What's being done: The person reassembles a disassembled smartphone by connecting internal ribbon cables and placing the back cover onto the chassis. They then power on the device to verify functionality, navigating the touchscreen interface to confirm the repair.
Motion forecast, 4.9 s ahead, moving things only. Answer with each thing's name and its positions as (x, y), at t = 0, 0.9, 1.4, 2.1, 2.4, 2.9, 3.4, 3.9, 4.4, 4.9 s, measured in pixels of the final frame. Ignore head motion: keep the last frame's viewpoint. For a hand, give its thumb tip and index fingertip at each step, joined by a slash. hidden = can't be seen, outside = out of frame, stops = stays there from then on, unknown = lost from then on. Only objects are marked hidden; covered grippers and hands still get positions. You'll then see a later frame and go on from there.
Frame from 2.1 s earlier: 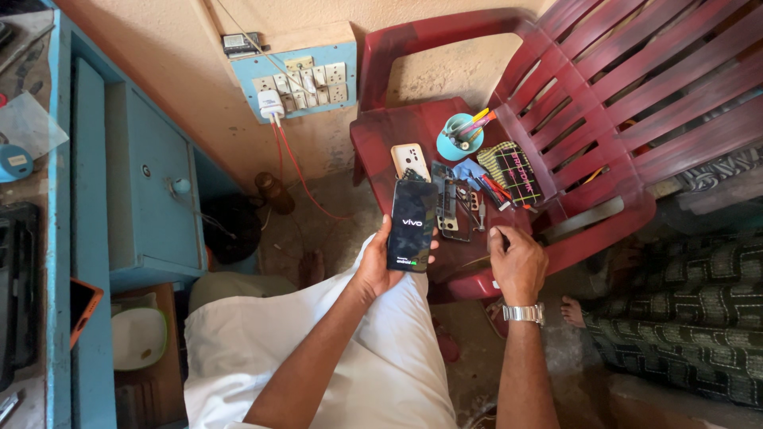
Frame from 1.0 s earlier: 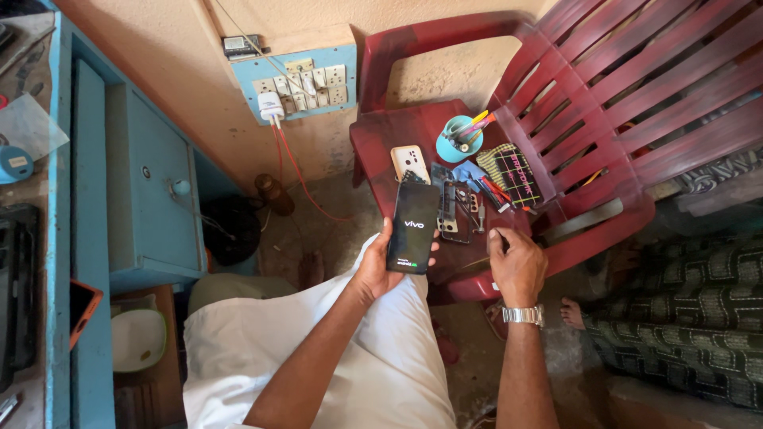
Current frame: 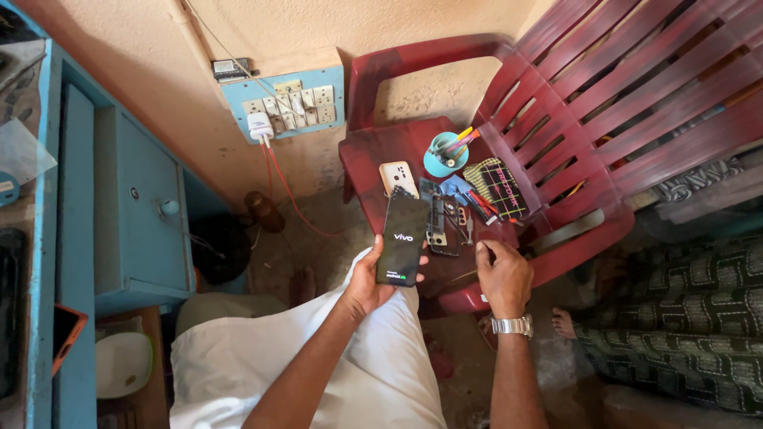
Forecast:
right hand: (480, 244)/(484, 243) (483, 243)/(487, 242) (484, 243)/(488, 241) (483, 244)/(492, 245) (484, 245)/(493, 245) (475, 243)/(491, 250) (505, 253)/(495, 250) (513, 224)/(505, 218) (521, 234)/(508, 237) (527, 228)/(547, 205)

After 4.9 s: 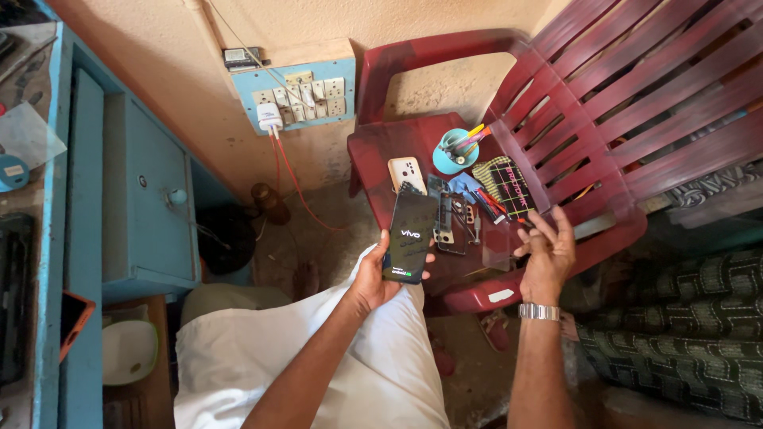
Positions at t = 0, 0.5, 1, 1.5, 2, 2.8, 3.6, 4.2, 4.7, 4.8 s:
right hand: (534, 228)/(555, 206) (518, 228)/(526, 212) (520, 243)/(510, 234) (525, 228)/(559, 205) (517, 224)/(528, 204) (494, 231)/(508, 199) (516, 232)/(507, 216) (501, 227)/(498, 221) stops

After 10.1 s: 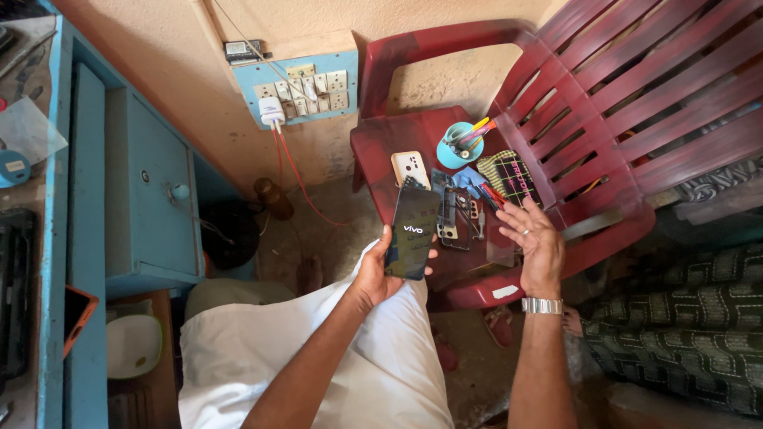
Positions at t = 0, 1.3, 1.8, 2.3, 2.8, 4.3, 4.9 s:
right hand: (539, 222)/(525, 197) (537, 224)/(525, 197) (551, 228)/(524, 200) (531, 219)/(522, 202) (528, 217)/(527, 202) (524, 226)/(521, 209) (513, 220)/(517, 210)

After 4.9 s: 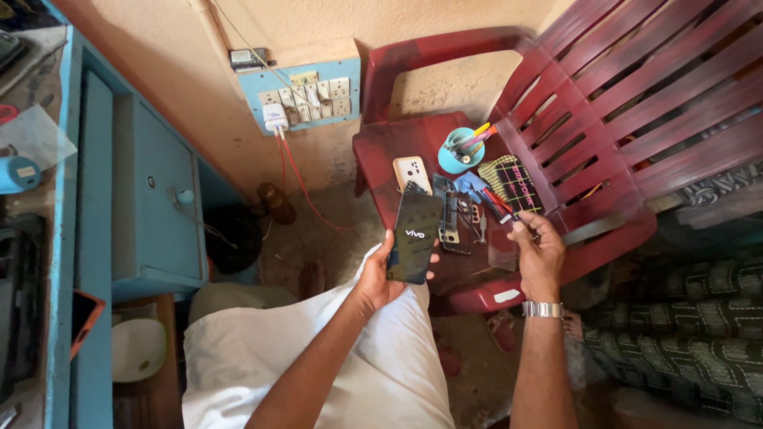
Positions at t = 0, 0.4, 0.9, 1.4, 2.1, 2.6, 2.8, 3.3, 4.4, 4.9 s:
right hand: (516, 223)/(520, 213) (510, 222)/(510, 216) (521, 216)/(502, 206) (485, 223)/(477, 221) (482, 228)/(480, 223) (462, 219)/(456, 212) (450, 250)/(461, 226) (413, 268)/(430, 233) (397, 254)/(433, 231) (402, 264)/(428, 229)

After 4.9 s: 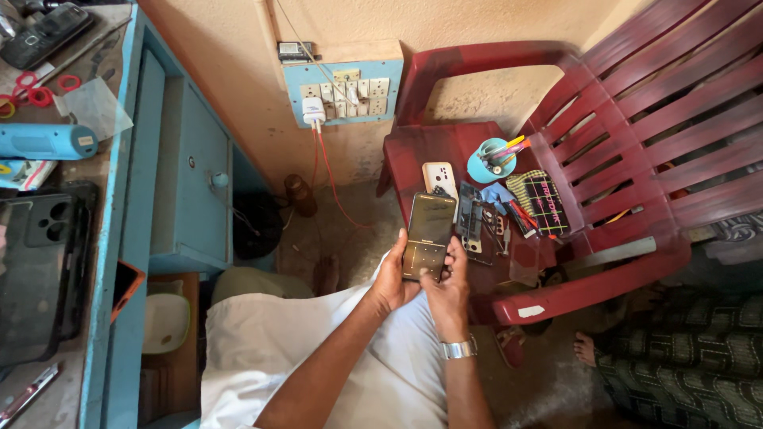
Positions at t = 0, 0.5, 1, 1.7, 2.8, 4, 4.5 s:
black vivo smartphone: (428, 237) (430, 239) (427, 237) (415, 210) (400, 210) (407, 215) (407, 215)
left hand: (401, 229)/(443, 239) (401, 228)/(445, 236) (401, 227)/(440, 230) (385, 198)/(429, 201) (369, 199)/(417, 202) (376, 208)/(425, 211) (376, 207)/(421, 206)
right hand: (424, 270)/(454, 237) (496, 270)/(508, 249) (522, 265)/(526, 256) (523, 264)/(526, 254) (427, 284)/(451, 257) (395, 277)/(406, 251) (504, 270)/(515, 261)

